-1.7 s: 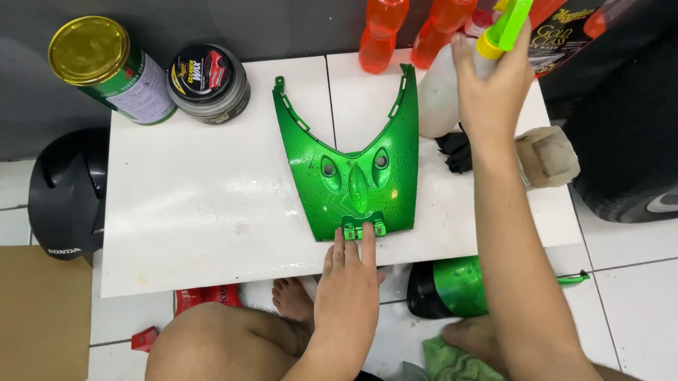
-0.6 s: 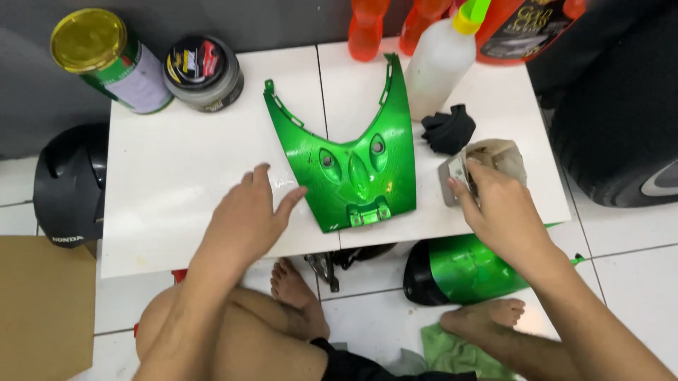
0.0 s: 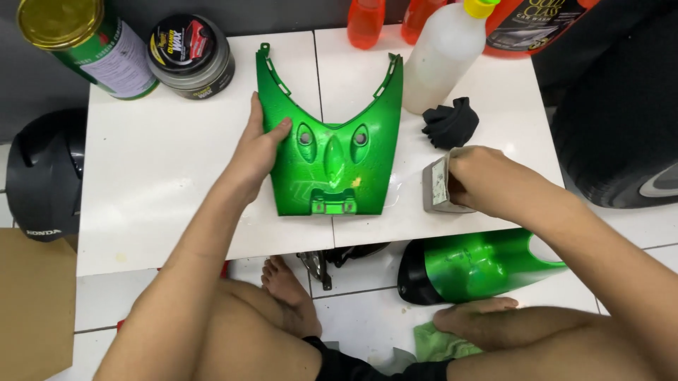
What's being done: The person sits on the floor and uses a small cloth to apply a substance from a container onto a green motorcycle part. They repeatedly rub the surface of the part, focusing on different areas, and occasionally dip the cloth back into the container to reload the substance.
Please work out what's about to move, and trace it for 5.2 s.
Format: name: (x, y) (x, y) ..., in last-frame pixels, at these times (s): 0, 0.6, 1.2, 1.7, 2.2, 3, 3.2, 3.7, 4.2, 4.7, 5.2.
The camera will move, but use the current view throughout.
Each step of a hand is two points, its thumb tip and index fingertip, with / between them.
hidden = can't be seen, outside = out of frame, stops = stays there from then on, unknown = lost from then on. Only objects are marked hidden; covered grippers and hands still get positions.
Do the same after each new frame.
green V-shaped motorcycle panel: (333, 150) (330, 179) (339, 170) (338, 170) (338, 169) (337, 166) (342, 167) (338, 170) (337, 170) (334, 183) (343, 177)
stained cut-open plastic container: (456, 182) (456, 180) (451, 180) (454, 178) (450, 179) (450, 174) (452, 169) (467, 162) (480, 153) stops
maroon clay lump: hidden (457, 177) (472, 168) (471, 167) (455, 177) (468, 165) (472, 162) (479, 155) (397, 170) (344, 182) (352, 202)
left hand: (290, 120)/(257, 96) (289, 133)/(253, 124) (292, 139)/(277, 145) (290, 135)/(254, 130) (292, 132)/(259, 124) (268, 128)/(256, 124) (265, 127)/(258, 124) (267, 130)/(254, 124) (294, 141)/(252, 115) (342, 259)/(319, 141) (330, 254)/(322, 138)
right hand: (458, 192)/(449, 175) (462, 193)/(458, 178) (463, 185)/(460, 159) (463, 191)/(469, 153) (467, 185)/(470, 183) (475, 175)/(468, 177) (473, 175)/(474, 177) (480, 170)/(480, 168) (398, 186)/(384, 153) (340, 192)/(336, 171) (348, 208)/(340, 200)

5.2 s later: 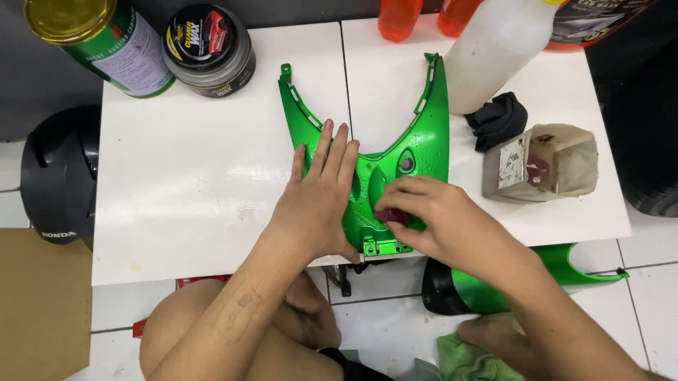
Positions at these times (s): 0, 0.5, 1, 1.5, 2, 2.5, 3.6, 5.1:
maroon clay lump: (391, 216) (396, 200) (429, 194) (441, 183) (431, 175) (411, 164) (418, 183) (417, 230)
left hand: (359, 267)/(355, 142) (363, 259)/(356, 140) (364, 258)/(364, 133) (355, 255)/(364, 139) (350, 255)/(363, 140) (345, 250)/(358, 138) stops
right hand: (386, 223)/(378, 213) (392, 207)/(389, 195) (421, 201)/(421, 185) (436, 188)/(437, 175) (426, 178)/(423, 168) (405, 163)/(403, 154) (411, 185)/(407, 178) (408, 233)/(409, 222)

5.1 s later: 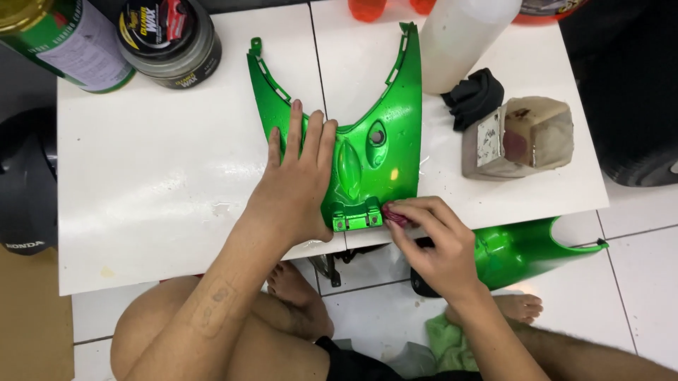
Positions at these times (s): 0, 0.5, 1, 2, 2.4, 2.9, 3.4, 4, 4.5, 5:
green V-shaped motorcycle panel: (347, 158) (347, 167) (344, 180) (356, 198) (358, 196) (359, 197) (357, 199) (360, 195) (360, 193) (346, 189)
maroon clay lump: (396, 215) (401, 208) (402, 188) (416, 155) (402, 160) (370, 182) (370, 191) (397, 171) (396, 176) (397, 181)
left hand: (323, 244)/(329, 122) (317, 254)/(331, 131) (324, 274)/(343, 142) (339, 268)/(358, 164) (343, 273)/(359, 162) (340, 268)/(356, 162) (341, 273)/(357, 162) (347, 273)/(364, 159) (347, 272)/(363, 159) (325, 271)/(350, 153)
right hand: (388, 218)/(388, 207) (398, 210)/(392, 199) (403, 196)/(396, 180) (414, 159)/(410, 145) (399, 163)/(391, 155) (370, 188)/(363, 173) (372, 196)/(362, 184) (400, 177)/(396, 161) (395, 179)/(389, 172) (393, 192)/(393, 176)

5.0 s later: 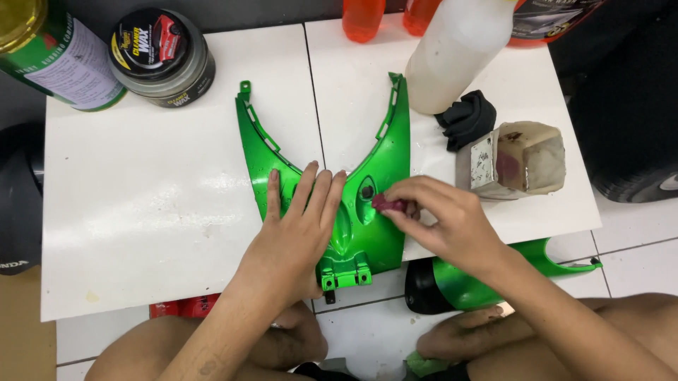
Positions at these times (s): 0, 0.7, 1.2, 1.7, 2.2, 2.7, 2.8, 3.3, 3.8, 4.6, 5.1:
green V-shaped motorcycle panel: (338, 210) (332, 210) (335, 217) (324, 240) (320, 262) (313, 273) (313, 274) (312, 276) (314, 274) (298, 279) (297, 280)
maroon clay lump: (389, 204) (404, 188) (396, 191) (387, 218) (385, 230) (406, 199) (388, 227) (404, 199) (395, 189) (419, 186) (400, 199)
left hand: (316, 292)/(342, 175) (300, 278)/(336, 177) (361, 321)/(337, 179) (369, 252)/(327, 219) (372, 279)/(324, 241) (364, 293)/(318, 256) (366, 295)/(308, 263) (364, 298)/(308, 263) (367, 293)/(305, 262) (347, 313)/(296, 270) (347, 309)/(294, 271)
right hand: (385, 216)/(384, 200) (399, 191)/(398, 182) (391, 196)/(391, 185) (383, 220)/(379, 211) (382, 230)/(376, 226) (399, 201)/(397, 190) (386, 234)/(378, 222) (398, 204)/(394, 193) (391, 194)/(386, 184) (416, 191)/(413, 183) (399, 204)/(390, 194)

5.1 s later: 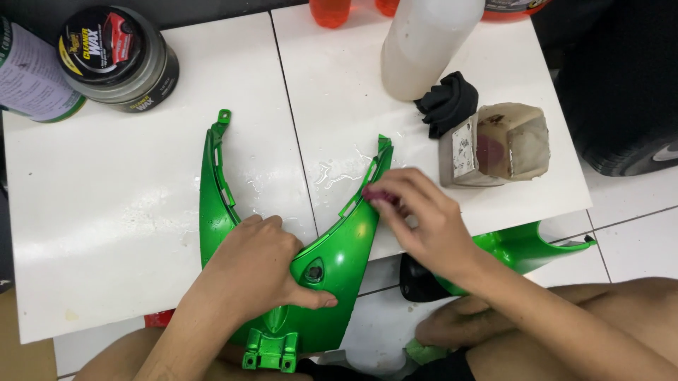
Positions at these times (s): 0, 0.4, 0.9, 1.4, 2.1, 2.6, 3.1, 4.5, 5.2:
green V-shaped motorcycle panel: (282, 284) (289, 273) (304, 246) (315, 225) (329, 179) (331, 173) (339, 171) (350, 159) (352, 159)
maroon clay lump: (379, 195) (386, 196) (372, 221) (378, 205) (387, 179) (354, 193) (351, 202) (367, 224) (365, 221)
left hand: (335, 310)/(278, 274) (343, 296)/(282, 263) (343, 261)/(301, 225) (336, 188)/(307, 211) (327, 135)/(302, 171) (319, 141)/(322, 117) (331, 140)/(336, 135) (315, 163)/(287, 187) (316, 159)/(293, 179)
right hand: (379, 200)/(369, 190) (381, 201)/(376, 192) (367, 230)/(359, 214) (374, 212)/(367, 198) (387, 182)/(378, 174) (359, 198)/(347, 187) (349, 205)/(342, 196) (365, 228)/(361, 226) (367, 227)/(363, 225)

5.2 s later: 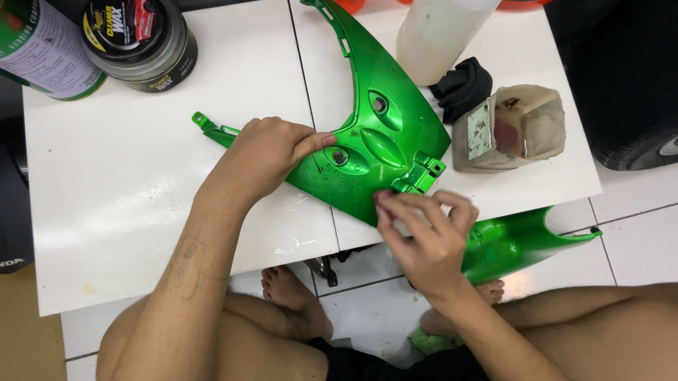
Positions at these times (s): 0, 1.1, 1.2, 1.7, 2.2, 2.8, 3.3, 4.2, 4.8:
green V-shaped motorcycle panel: (371, 139) (368, 143) (369, 141) (371, 138) (369, 138) (372, 137) (370, 130) (367, 133) (345, 123)
maroon clay lump: (385, 199) (336, 159) (338, 160) (348, 158) (352, 166) (369, 155) (360, 154) (358, 187) (358, 175)
left hand: (337, 137)/(312, 160) (316, 134)/(314, 155) (319, 138)/(306, 159) (319, 134)/(314, 155) (319, 132)/(302, 161) (316, 129)/(303, 163) (310, 129)/(311, 152) (308, 136)/(290, 168) (298, 155)/(296, 178)
right hand: (385, 206)/(383, 202) (333, 160)/(327, 154) (337, 161)/(331, 155) (353, 159)/(346, 153) (347, 168)/(343, 161) (369, 153)/(361, 151) (359, 156)/(356, 149) (355, 184)/(348, 179) (355, 175)/(350, 168)

